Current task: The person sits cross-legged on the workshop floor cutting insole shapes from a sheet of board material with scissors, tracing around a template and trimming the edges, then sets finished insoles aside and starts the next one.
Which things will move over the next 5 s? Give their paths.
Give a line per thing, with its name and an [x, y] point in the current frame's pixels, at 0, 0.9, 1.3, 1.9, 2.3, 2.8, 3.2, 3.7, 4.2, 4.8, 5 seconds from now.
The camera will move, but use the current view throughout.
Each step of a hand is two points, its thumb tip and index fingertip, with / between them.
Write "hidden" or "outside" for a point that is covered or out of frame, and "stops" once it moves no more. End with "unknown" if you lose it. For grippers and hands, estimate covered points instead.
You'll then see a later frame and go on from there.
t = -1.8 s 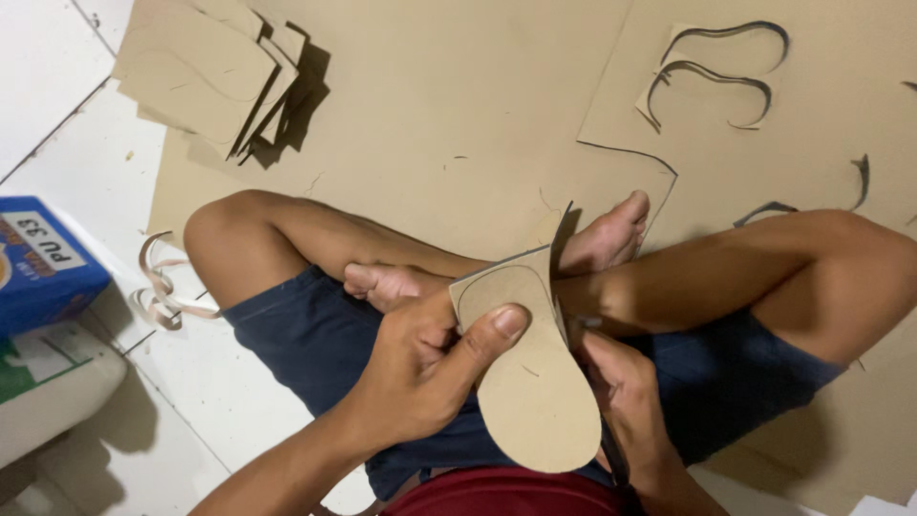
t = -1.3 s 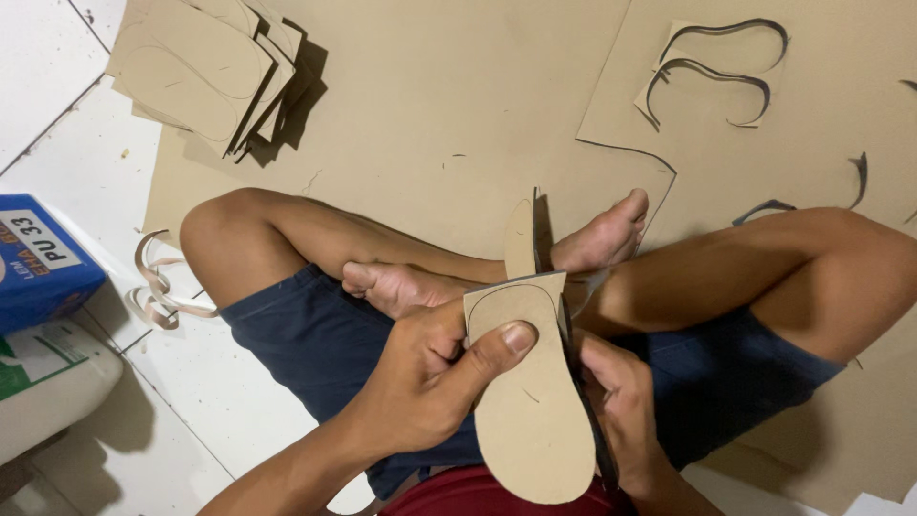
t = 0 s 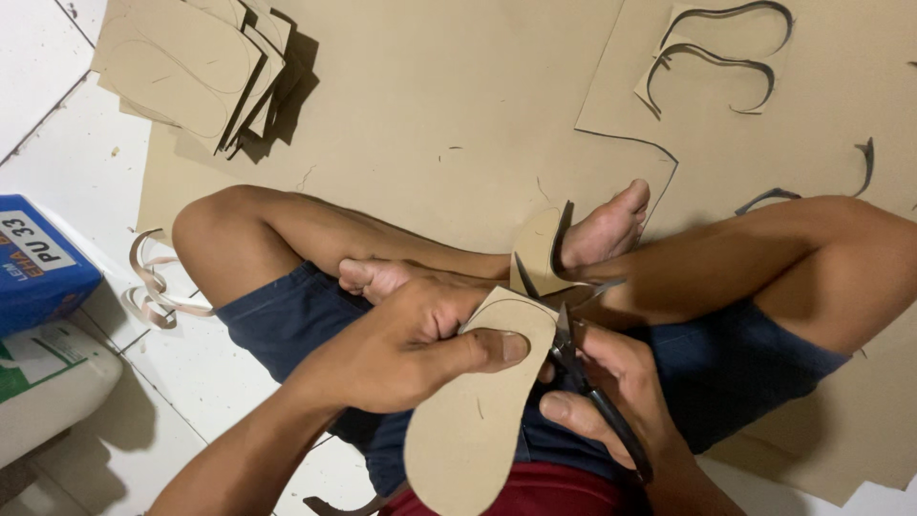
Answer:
tan and grey insole: [477, 398] [434, 322] [427, 315] [415, 287] [412, 278] [420, 271] [423, 272] [436, 271] [525, 295] [515, 276] [514, 274]
black scissors: [570, 365] [569, 343] [569, 346] [562, 347] [562, 350] [572, 364] [565, 369] [594, 316] [597, 317] [587, 308] [579, 311]
thin trimmed board strip: [585, 291] [591, 272] [598, 275] [594, 288] [592, 279] [593, 278] [595, 274] [580, 245] [622, 244] [619, 239] [613, 242]
left hand: [511, 346]/[534, 345] [494, 302]/[513, 301] [487, 300]/[503, 308] [482, 298]/[494, 306] [478, 304]/[484, 300] [476, 303]/[476, 303] [475, 302]/[467, 308] [489, 295]/[491, 283] [483, 279]/[498, 242] [487, 276]/[511, 268] [483, 269]/[507, 264]
right hand: [553, 407]/[541, 365] [557, 397]/[533, 339] [558, 401]/[532, 341] [559, 411]/[530, 355] [563, 413]/[531, 354] [548, 418]/[568, 380] [532, 399]/[559, 384] [566, 347]/[567, 340] [549, 353]/[549, 349] [551, 339]/[555, 341] [544, 344]/[544, 318]

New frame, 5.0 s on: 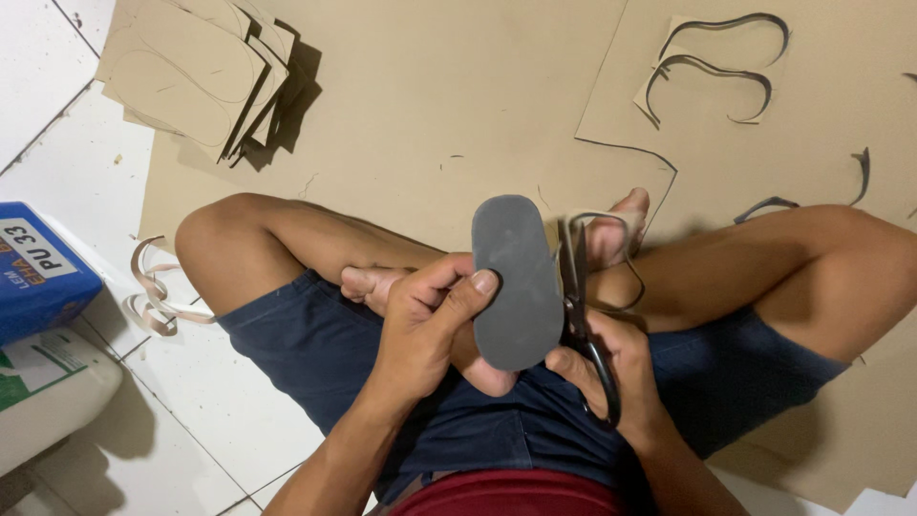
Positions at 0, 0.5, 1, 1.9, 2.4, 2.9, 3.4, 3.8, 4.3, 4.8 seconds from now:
tan and grey insole: [516, 282] [520, 295] [524, 314] [525, 300] [520, 291] [519, 289] [518, 288] [521, 289] stops
black scissors: [580, 318] [588, 309] [587, 294] [586, 280] [583, 280] [581, 281] [580, 280] [580, 281] [588, 281] [588, 280]
left hand: [485, 277]/[509, 272] [500, 289]/[516, 297] [515, 299]/[515, 315] [521, 292]/[532, 290] [513, 281]/[524, 282] [513, 278]/[524, 280] [513, 279]/[523, 280] [516, 284]/[525, 285] stops
right hand: [546, 351]/[545, 325] [550, 330]/[555, 328] [549, 316]/[557, 326] [551, 301]/[557, 317] stops

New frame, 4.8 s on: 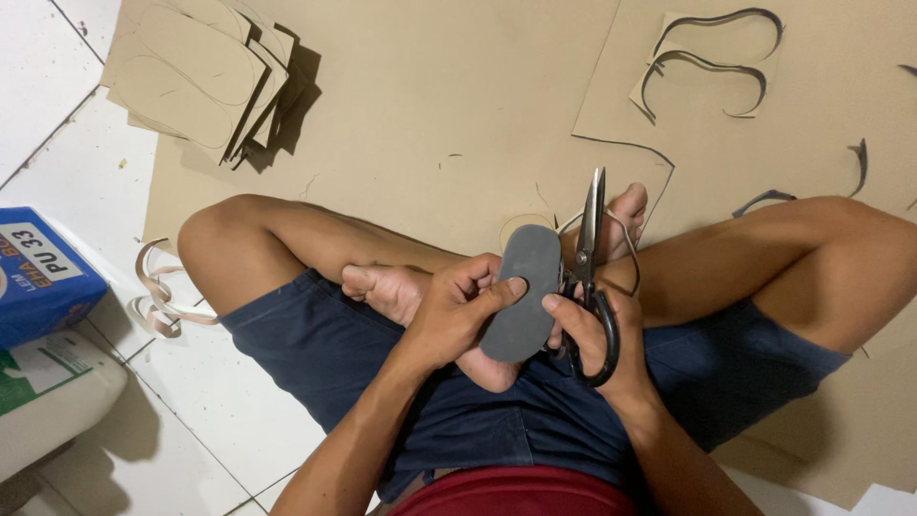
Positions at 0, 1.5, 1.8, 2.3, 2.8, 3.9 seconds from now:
tan and grey insole: [523, 292] [519, 289] [521, 291] [497, 279] [448, 288] [482, 269]
black scissors: [587, 277] [583, 275] [587, 278] [577, 289] [577, 360] [588, 325]
thin trimmed board strip: [612, 234] [610, 232] [611, 235] [604, 239] [565, 229] [615, 207]
left hand: [517, 285]/[528, 284] [515, 280]/[525, 281] [515, 282]/[526, 282] [486, 275]/[497, 272] [492, 348]/[505, 314] [458, 268]/[475, 229]
right hand: [551, 299]/[559, 314] [550, 296]/[554, 312] [550, 301]/[556, 315] [553, 316]/[545, 312] [570, 416]/[561, 379] [558, 349]/[554, 335]

